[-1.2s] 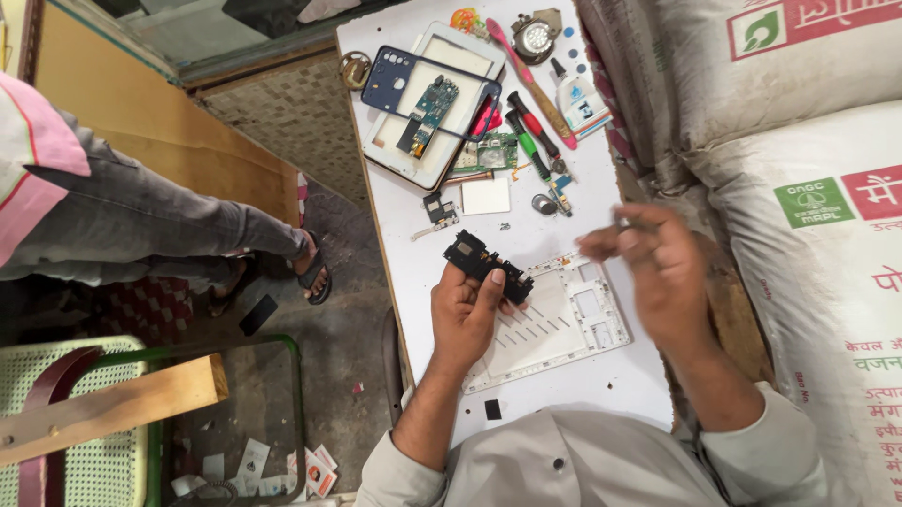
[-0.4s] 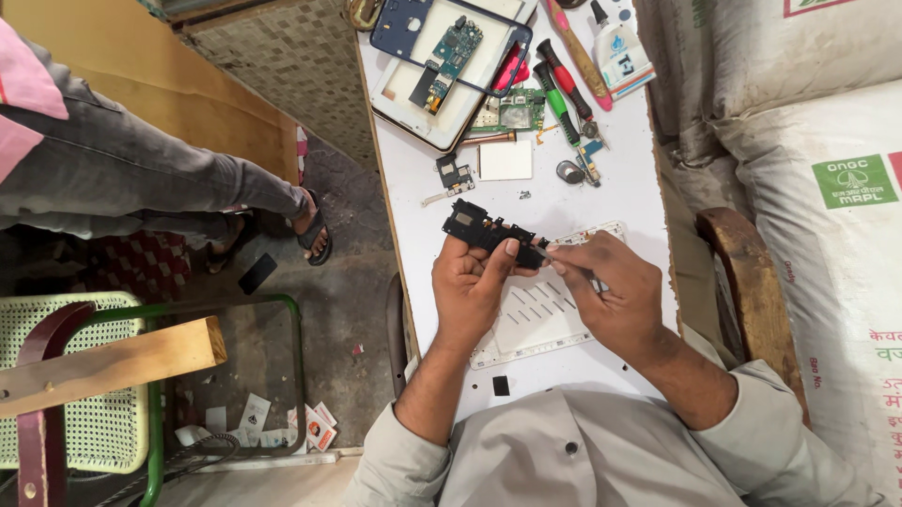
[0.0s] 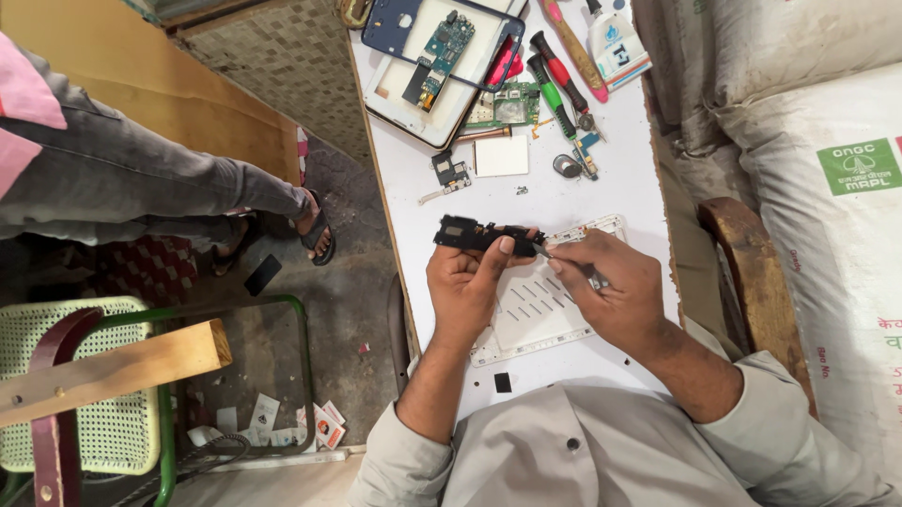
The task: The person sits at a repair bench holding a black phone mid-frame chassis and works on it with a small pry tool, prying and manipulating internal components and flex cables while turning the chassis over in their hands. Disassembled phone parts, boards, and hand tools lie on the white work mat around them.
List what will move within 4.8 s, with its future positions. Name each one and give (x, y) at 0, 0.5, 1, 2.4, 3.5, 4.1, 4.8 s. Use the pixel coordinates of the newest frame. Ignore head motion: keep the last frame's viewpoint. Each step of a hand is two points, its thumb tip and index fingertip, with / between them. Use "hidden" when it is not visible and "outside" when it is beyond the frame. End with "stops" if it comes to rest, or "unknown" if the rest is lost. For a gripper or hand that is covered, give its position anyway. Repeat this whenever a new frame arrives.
black phone mid-frame chassis: (488, 237) (496, 249) (500, 248) (515, 250) (542, 229) (529, 234) (525, 229)
small metal pry tool: (560, 259) (559, 254) (562, 246) (559, 244) (596, 191) (589, 211) (578, 219)
left hand: (506, 239)/(505, 233) (508, 248)/(513, 238) (495, 259)/(535, 252) (527, 250)/(540, 244) (545, 242)/(547, 231) (519, 233)/(510, 203) (470, 230)/(501, 204)
right hand: (556, 262)/(556, 248) (565, 262)/(565, 248) (567, 260)/(568, 238) (572, 251)/(564, 237) (601, 199)/(597, 202) (597, 228)/(594, 214) (587, 237)/(581, 204)

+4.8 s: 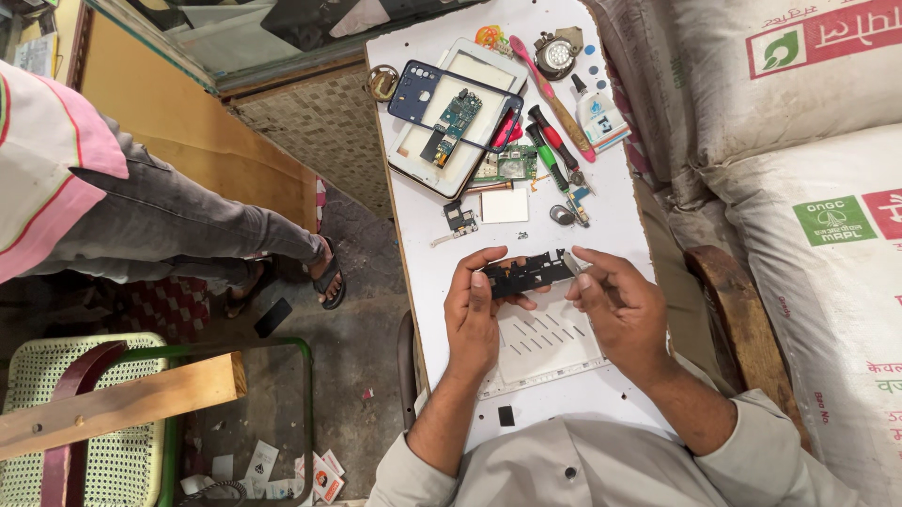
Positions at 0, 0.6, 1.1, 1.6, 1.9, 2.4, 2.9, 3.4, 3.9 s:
black phone mid-frame chassis: (526, 275) (525, 271) (530, 271) (532, 261) (534, 262) (532, 260) (545, 251) (534, 246) (540, 257)
small metal pry tool: (574, 266) (567, 268) (562, 266) (563, 263) (563, 264) (559, 264) (577, 257) (571, 264) (546, 277)
left hand: (476, 275)/(503, 252) (450, 293)/(507, 249) (486, 282)/(513, 251) (504, 273)/(513, 248) (505, 274)/(514, 251) (504, 272)/(510, 252) (525, 282)/(532, 260) (521, 278)/(499, 238) (535, 285)/(508, 245)
right hand: (582, 283)/(576, 253) (575, 286)/(570, 264) (572, 286)/(566, 260) (572, 281)/(570, 259) (572, 281)/(570, 267) (569, 282)/(567, 265) (588, 274)/(583, 258) (581, 273)/(573, 259) (561, 290)/(550, 271)

